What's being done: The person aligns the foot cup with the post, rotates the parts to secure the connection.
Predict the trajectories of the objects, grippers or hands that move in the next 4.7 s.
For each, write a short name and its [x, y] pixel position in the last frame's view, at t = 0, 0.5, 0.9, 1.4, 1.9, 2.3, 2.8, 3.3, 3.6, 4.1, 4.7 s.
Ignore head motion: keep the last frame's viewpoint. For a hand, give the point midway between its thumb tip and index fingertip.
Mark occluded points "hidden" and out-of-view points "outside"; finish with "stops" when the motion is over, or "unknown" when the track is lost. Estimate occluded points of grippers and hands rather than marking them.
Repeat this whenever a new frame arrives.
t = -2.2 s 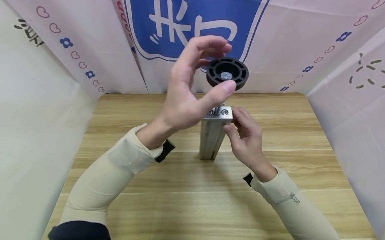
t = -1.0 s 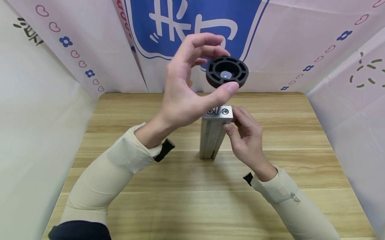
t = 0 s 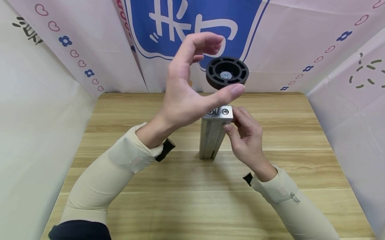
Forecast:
left hand: [224, 65] [224, 67] [221, 65] [219, 63] [224, 65] [223, 68] [218, 66] [219, 63] [224, 64] [224, 65] [215, 64]

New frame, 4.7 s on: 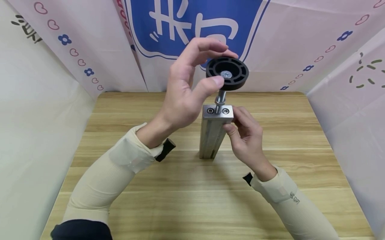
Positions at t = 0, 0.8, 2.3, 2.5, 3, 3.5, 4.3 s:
left hand: [216, 63] [225, 64] [220, 61] [225, 65] [223, 64] [217, 64] [226, 66]

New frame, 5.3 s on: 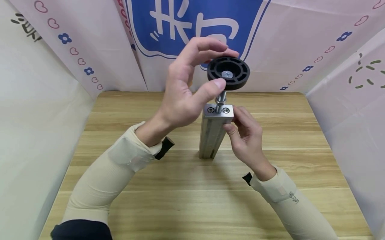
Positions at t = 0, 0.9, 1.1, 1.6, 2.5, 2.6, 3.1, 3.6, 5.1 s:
left hand: [217, 65] [223, 62] [223, 62] [218, 62] [224, 64] [224, 64] [221, 63] [213, 65] [219, 65]

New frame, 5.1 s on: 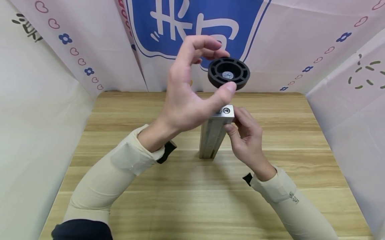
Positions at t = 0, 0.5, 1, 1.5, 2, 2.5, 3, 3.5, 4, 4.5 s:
left hand: [219, 65] [217, 66] [227, 67] [224, 67] [218, 67] [220, 66] [228, 68] [222, 66] [221, 70] [228, 70]

